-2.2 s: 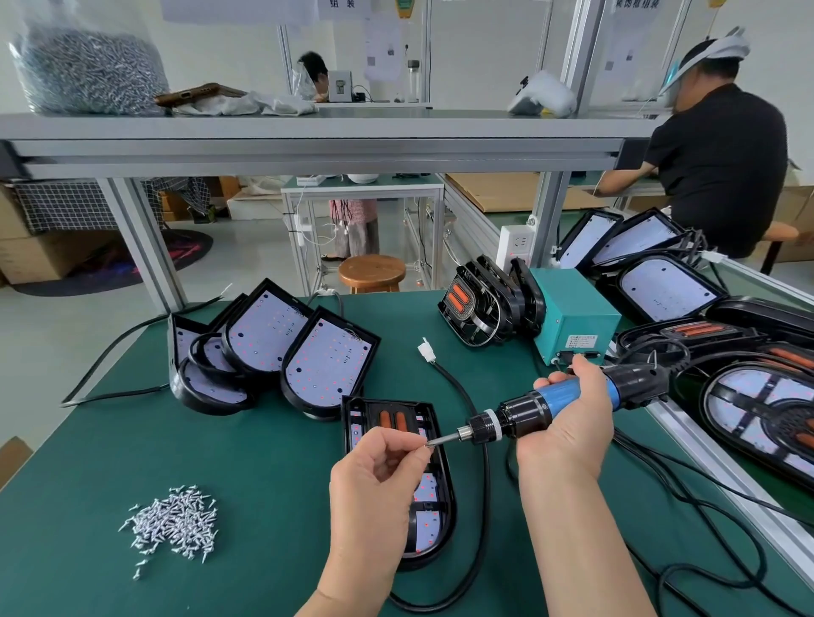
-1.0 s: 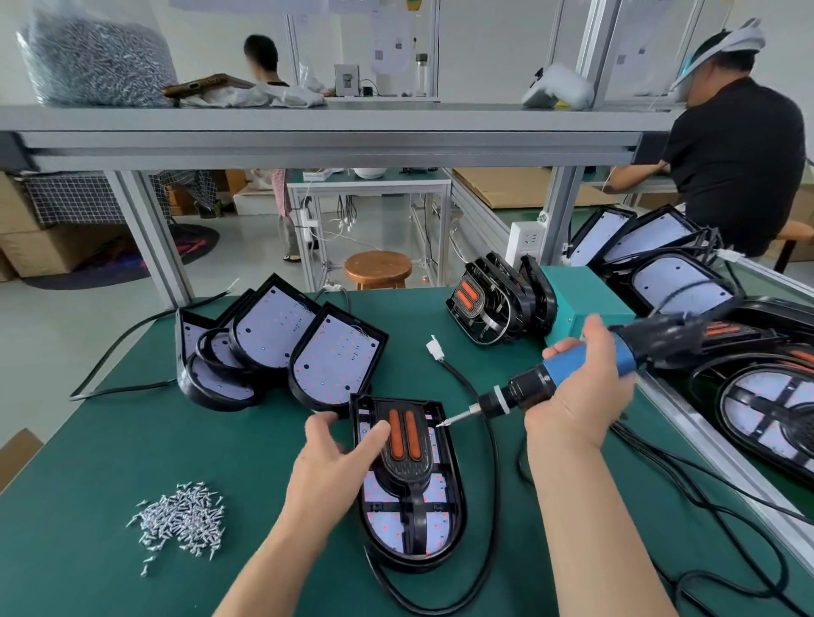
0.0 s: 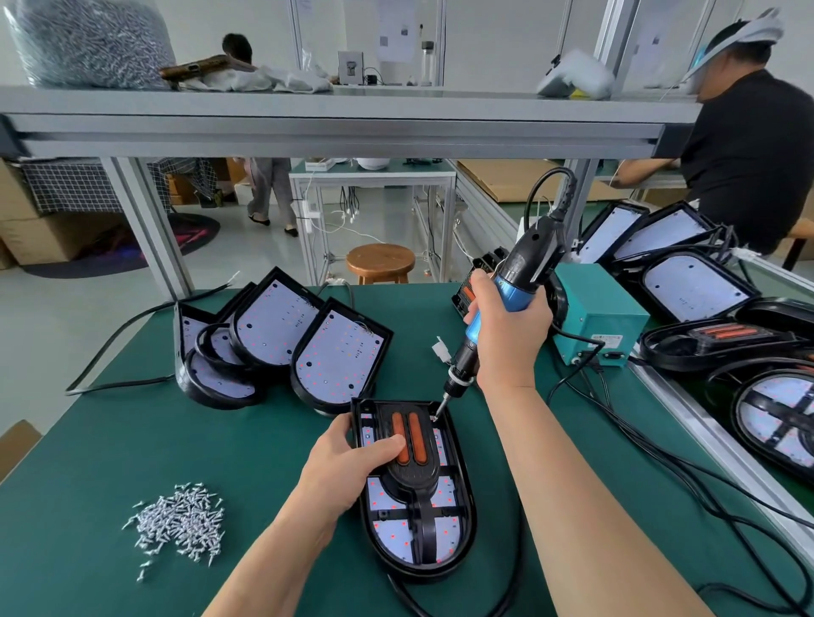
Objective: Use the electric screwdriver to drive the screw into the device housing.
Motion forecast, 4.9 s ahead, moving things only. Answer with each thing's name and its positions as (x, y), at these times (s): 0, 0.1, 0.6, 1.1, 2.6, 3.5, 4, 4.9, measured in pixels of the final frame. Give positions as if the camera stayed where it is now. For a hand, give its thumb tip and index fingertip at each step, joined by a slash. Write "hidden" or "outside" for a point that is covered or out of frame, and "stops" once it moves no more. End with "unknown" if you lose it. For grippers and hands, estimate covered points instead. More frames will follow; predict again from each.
blue and black electric screwdriver: (506, 300) (503, 299) (492, 290) (490, 291) (588, 324) (573, 444) stops
left hand: (402, 444)/(387, 423) (402, 443)/(387, 422) (403, 439)/(385, 420) (402, 442)/(386, 422) (408, 445)/(394, 424) (233, 487)/(219, 493) (221, 489)/(219, 490) (201, 477)/(227, 467)
right hand: (478, 272)/(491, 283) (476, 272)/(489, 283) (461, 271)/(475, 283) (459, 279)/(471, 285) (590, 271)/(588, 282) (580, 393)/(567, 407) (578, 392)/(565, 406) (580, 388)/(566, 399)

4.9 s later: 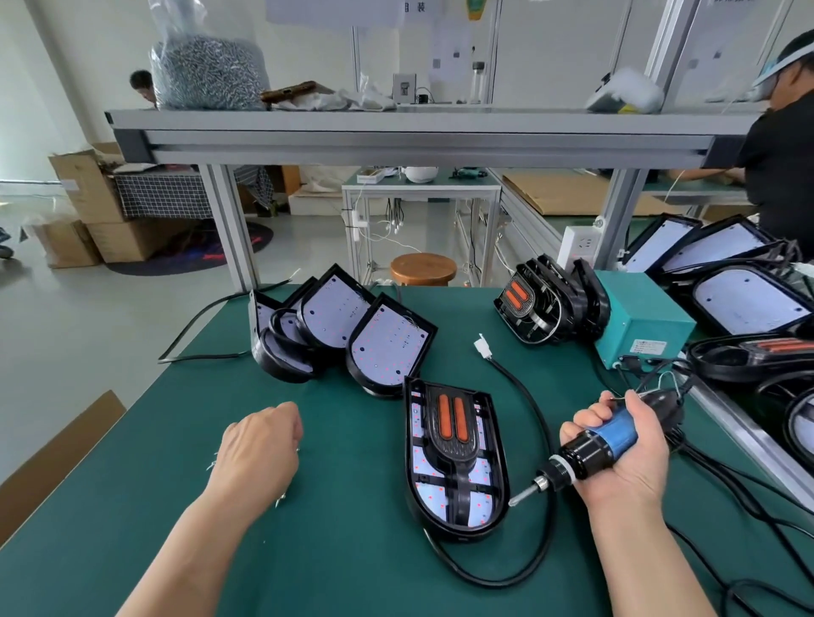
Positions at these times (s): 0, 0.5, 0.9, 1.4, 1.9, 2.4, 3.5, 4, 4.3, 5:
blue and black electric screwdriver: (610, 439) (620, 401) (610, 400) (605, 400) (608, 399) (611, 412) (560, 361) (556, 358) (545, 356) (607, 421)
small silver screw: hidden hidden (463, 451) (465, 451) (465, 450) (471, 457) (490, 482) (490, 484) (488, 490) hidden
left hand: (272, 437)/(292, 431) (440, 459)/(457, 455) (452, 460)/(463, 441) (461, 462)/(470, 437) (455, 457)/(467, 436) (463, 460)/(480, 438) (451, 428)/(428, 412) (452, 426)/(431, 409) (452, 429)/(430, 412) (448, 412)/(414, 404)
right hand: (622, 387)/(606, 397) (639, 350)/(631, 367) (625, 346)/(622, 362) (617, 346)/(617, 361) (620, 344)/(622, 359) (620, 364)/(621, 380) (536, 328)/(547, 335) (518, 340)/(534, 343) (506, 346)/(520, 352) (610, 372)/(605, 383)

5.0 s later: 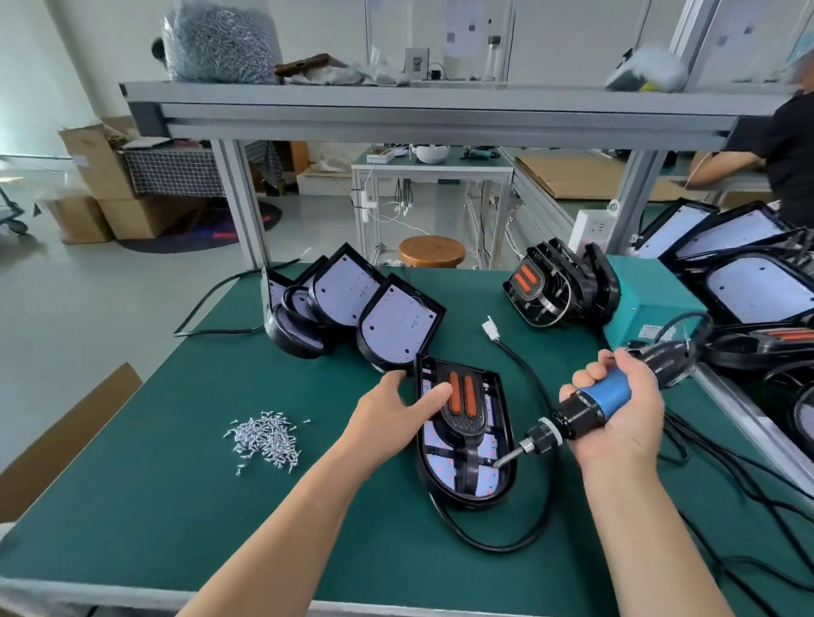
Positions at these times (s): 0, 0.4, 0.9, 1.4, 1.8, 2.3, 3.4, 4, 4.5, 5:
blue and black electric screwdriver: (603, 397) (593, 413) (591, 416) (601, 392) (596, 390) (592, 392) (536, 330) (506, 312) (492, 311) (481, 314)
small silver screw: hidden hidden hidden (464, 430) (460, 432) (463, 429) (440, 438) (429, 442) stops
left hand: (449, 385)/(416, 378) (303, 416)/(304, 412) (347, 400)/(351, 403) (451, 430)/(463, 426) (451, 434)/(461, 427) (453, 433)/(467, 416) (445, 383)/(420, 392) (446, 390)/(407, 402) (441, 391)/(408, 404) (440, 398)/(409, 406)
right hand: (608, 350)/(603, 360) (600, 366)/(589, 376) (600, 369)/(590, 380) (617, 344)/(613, 361) (608, 343)/(606, 358) (605, 345)/(605, 362) (516, 294)/(530, 306) (474, 291)/(484, 299) (456, 300)/(468, 304) (441, 313)/(451, 315)

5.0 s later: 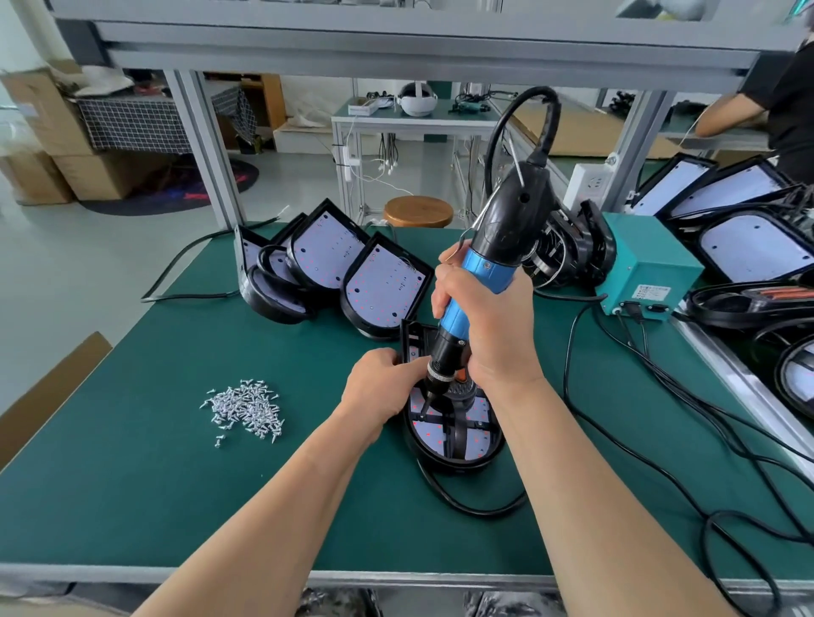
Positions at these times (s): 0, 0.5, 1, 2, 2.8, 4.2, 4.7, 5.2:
blue and black electric screwdriver: (483, 274) (577, 283) (576, 366) (574, 367) (583, 369) (579, 369) (583, 266) (512, 222)
small silver screw: hidden hidden hidden hidden (489, 415) (475, 417) (454, 340) (429, 327)
left hand: (435, 364)/(402, 372) (444, 361)/(423, 374) (348, 351)/(347, 363) (392, 384)/(401, 384) (477, 415)/(494, 403) (422, 344)/(392, 345) (465, 380)/(441, 359) (462, 375)/(441, 354)
right hand: (439, 272)/(450, 275) (559, 231)/(566, 241) (591, 319)/(576, 331) (589, 321)/(577, 331) (601, 323)/(586, 333) (594, 323)/(585, 335) (581, 219)/(585, 230) (493, 187)/(506, 200)

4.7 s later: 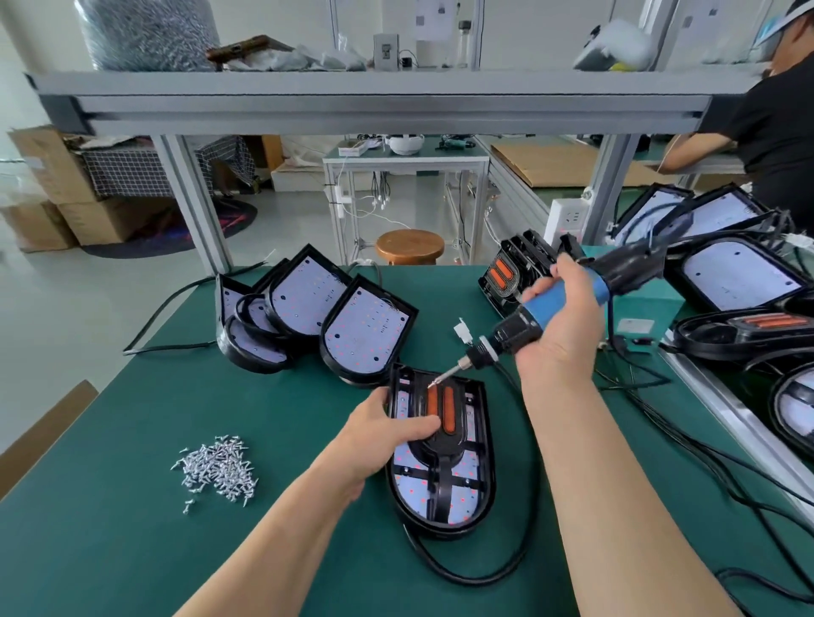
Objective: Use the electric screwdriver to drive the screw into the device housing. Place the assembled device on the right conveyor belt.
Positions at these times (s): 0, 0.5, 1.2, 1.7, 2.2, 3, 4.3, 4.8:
blue and black electric screwdriver: (553, 305) (479, 265) (458, 255) (463, 261) (439, 269) (579, 261) (569, 380) (567, 387)
black lamp housing with orange strips and cable: (440, 449) (444, 448) (441, 444) (444, 448) (443, 448) (438, 443) (430, 436) (426, 428)
small silver screw: (431, 384) (404, 374) (401, 377) (402, 380) (399, 383) hidden hidden hidden
left hand: (442, 427)/(421, 403) (439, 422)/(420, 399) (436, 421)/(420, 398) (436, 425)/(420, 403) (433, 424)/(418, 406) (435, 422)/(419, 400) (410, 405)/(408, 393) (394, 396)/(392, 385)
right hand: (547, 260)/(553, 270) (459, 233)/(473, 245) (427, 239)/(441, 238) (432, 252)/(444, 252) (406, 267)/(417, 267) (540, 231)/(559, 237) (505, 408)/(514, 398) (448, 402)/(457, 399)

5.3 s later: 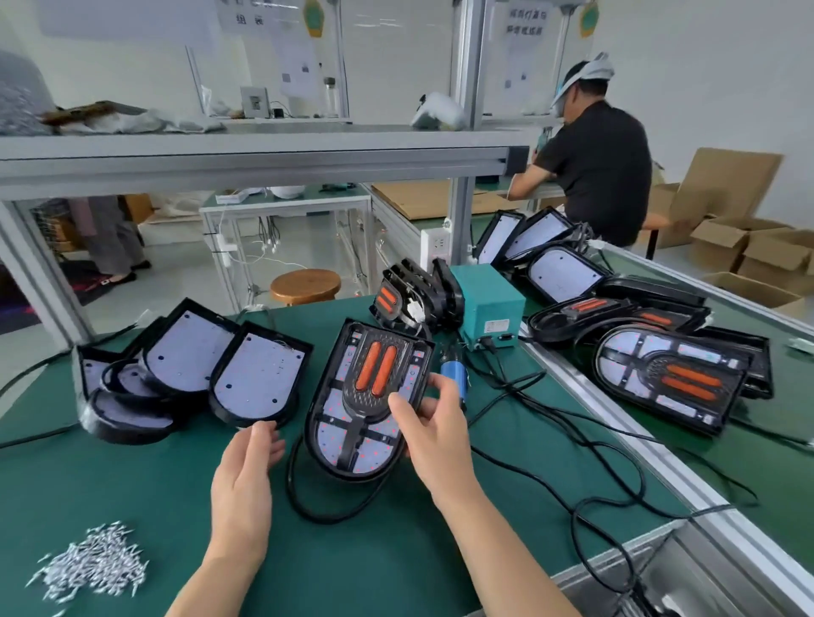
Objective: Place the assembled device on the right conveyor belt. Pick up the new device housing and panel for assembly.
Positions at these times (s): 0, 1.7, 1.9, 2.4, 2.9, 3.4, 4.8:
black lamp housing with orange strips and cable: (369, 399) (678, 389) stops
black plastic frame with orange strips: hidden hidden hidden hidden hidden (428, 288) (419, 315)
left hand: (259, 422)/(279, 422) (311, 430)/(318, 430) (312, 430)/(322, 431) (313, 432)/(322, 436) (313, 436)/(321, 444) (314, 435)/(321, 443) (275, 403)/(270, 387)
right hand: (391, 394)/(412, 376) (613, 365)/(603, 382) (612, 375)/(606, 370) (456, 313)/(455, 289) (414, 299)/(448, 275) (430, 307)/(445, 277) (447, 337)/(433, 320)

